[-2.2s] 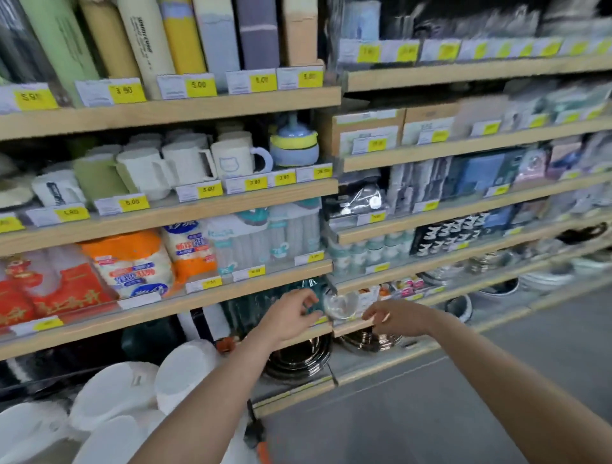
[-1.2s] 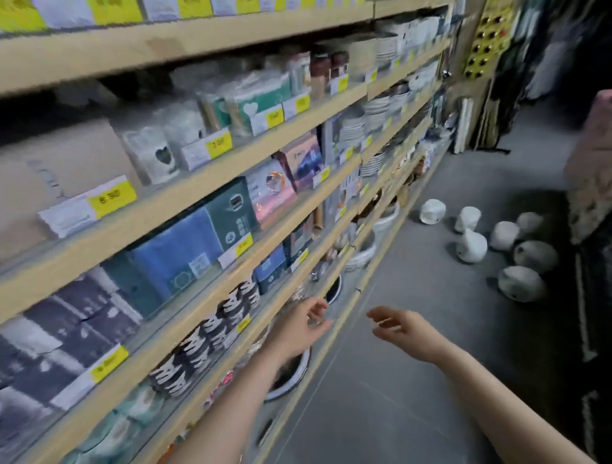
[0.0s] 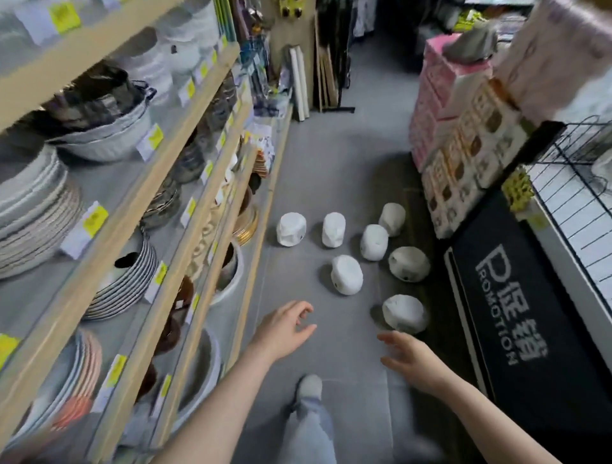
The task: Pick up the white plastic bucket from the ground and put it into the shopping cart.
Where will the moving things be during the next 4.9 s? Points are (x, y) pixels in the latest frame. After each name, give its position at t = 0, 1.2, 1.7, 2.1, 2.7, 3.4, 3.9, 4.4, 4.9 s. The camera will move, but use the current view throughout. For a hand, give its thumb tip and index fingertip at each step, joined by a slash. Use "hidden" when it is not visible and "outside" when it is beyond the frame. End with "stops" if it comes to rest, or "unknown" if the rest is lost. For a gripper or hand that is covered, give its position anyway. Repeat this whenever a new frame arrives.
white plastic bucket: (404, 314) (404, 310) (376, 321) (374, 308) (364, 210) (291, 209) (289, 407) hidden hidden
left hand: (314, 322)/(311, 309) (390, 319)/(401, 300) (366, 330)/(372, 310) (371, 306)/(374, 290) (354, 183)/(350, 169) (275, 194)/(241, 177) (270, 435)/outside unknown
right hand: (380, 358)/(376, 335) (399, 322)/(411, 302) (377, 337)/(384, 315) (377, 315)/(385, 296) (373, 196)/(381, 178) (290, 177)/(274, 158) (257, 402)/(207, 383) unknown

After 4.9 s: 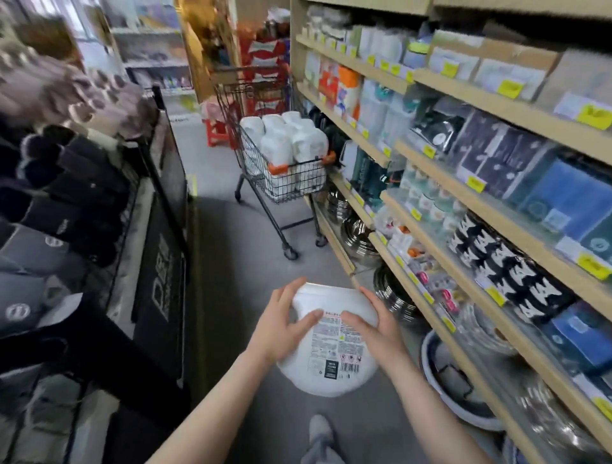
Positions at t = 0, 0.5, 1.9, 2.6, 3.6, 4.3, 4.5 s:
white plastic bucket: (328, 339) (281, 217) (234, 87) (260, 70) (281, 85) (276, 85) (276, 85)
left hand: (322, 312)/(309, 278) (272, 202)/(260, 188) (231, 80)/(230, 74) (259, 77)/(268, 59) (276, 93)/(290, 79) (274, 93)/(280, 92) (273, 103)/(279, 104)
right hand: (341, 316)/(351, 288) (286, 200)/(289, 188) (237, 88)/(247, 76) (259, 74)/(272, 66) (275, 90)/(287, 83) (269, 101)/(276, 102) (264, 118)/(268, 117)

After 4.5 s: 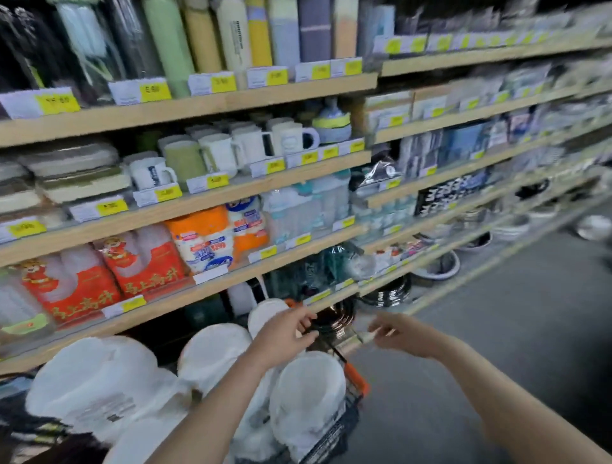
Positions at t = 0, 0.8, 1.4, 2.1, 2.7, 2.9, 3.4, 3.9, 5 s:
left hand: (317, 329)/(318, 316) (542, 259)/(536, 250) (593, 202)/(589, 198) outside outside outside outside outside outside
right hand: (376, 341)/(368, 334) (594, 268)/(587, 264) outside outside outside outside outside outside outside

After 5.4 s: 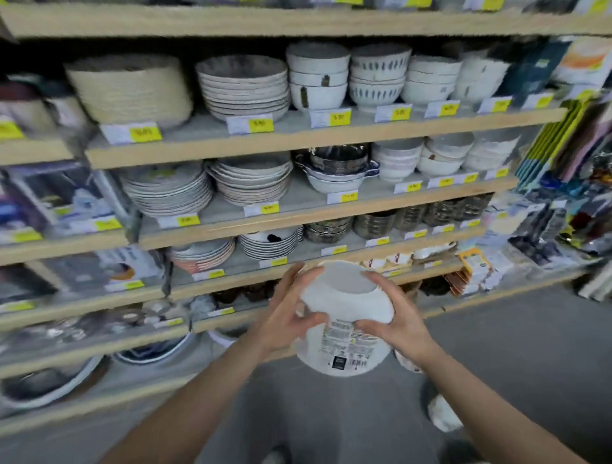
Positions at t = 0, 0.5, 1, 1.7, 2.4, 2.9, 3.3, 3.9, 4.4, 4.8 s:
white plastic bucket: (342, 319) (26, 394) outside hidden hidden hidden hidden hidden hidden hidden
left hand: (331, 314)/(324, 267) outside outside unknown
right hand: (354, 325)/(361, 274) (11, 371)/(36, 313) outside unknown

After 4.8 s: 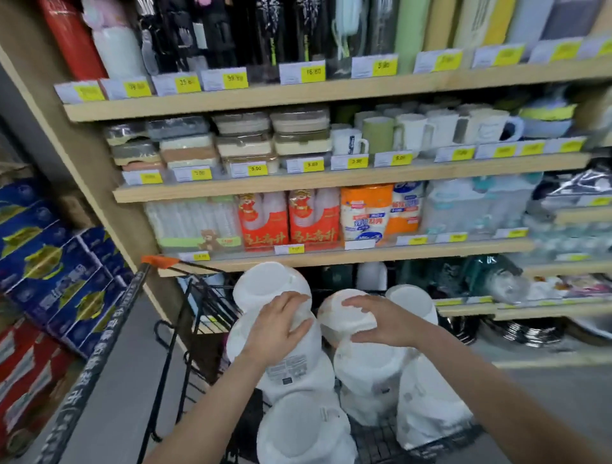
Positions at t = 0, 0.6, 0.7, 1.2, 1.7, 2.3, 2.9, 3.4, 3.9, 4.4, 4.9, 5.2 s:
left hand: (311, 317)/(308, 299) outside outside outside outside outside outside outside outside outside outside outside
right hand: (347, 335)/(340, 300) outside outside outside outside outside outside outside outside outside outside outside

